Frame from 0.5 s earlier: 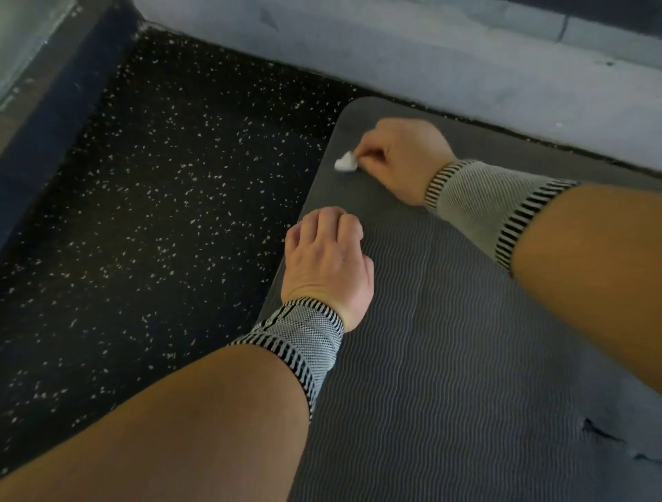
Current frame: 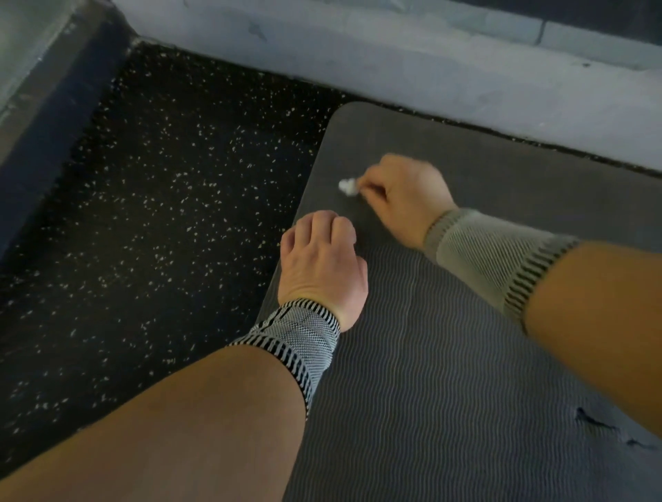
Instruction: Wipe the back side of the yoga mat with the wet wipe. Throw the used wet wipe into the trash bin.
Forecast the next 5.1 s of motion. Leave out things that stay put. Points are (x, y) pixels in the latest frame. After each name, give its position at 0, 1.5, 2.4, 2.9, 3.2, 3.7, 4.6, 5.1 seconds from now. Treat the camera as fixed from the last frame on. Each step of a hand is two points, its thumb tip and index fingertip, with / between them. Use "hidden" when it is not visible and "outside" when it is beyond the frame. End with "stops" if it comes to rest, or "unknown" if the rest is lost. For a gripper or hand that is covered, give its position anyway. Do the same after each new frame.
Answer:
small crumpled white wet wipe: (349, 187) (313, 352) hidden hidden outside hidden hidden hidden
left hand: (355, 257)/(346, 238) (233, 476)/(244, 417) unknown
right hand: (362, 183)/(359, 181) (326, 361)/(332, 352) unknown

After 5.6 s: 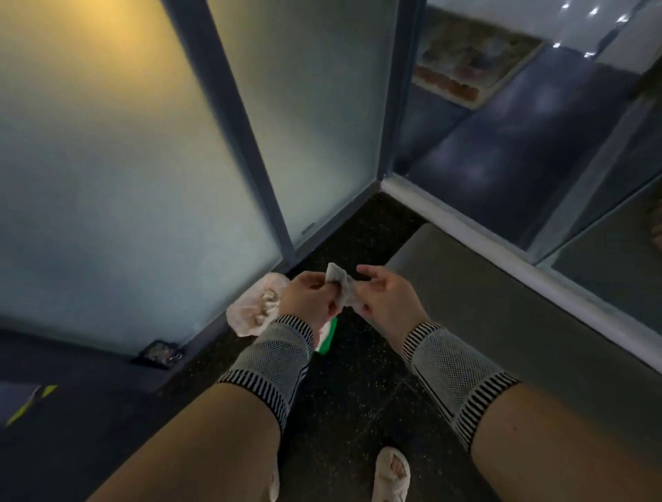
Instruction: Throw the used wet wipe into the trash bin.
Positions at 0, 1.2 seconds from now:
small crumpled white wet wipe: (344, 289) (240, 311)
crumpled white wet wipe: (337, 279) (238, 310)
left hand: (340, 283)/(340, 281) (224, 316)/(226, 307)
right hand: (349, 282)/(354, 268) (246, 314)/(243, 302)

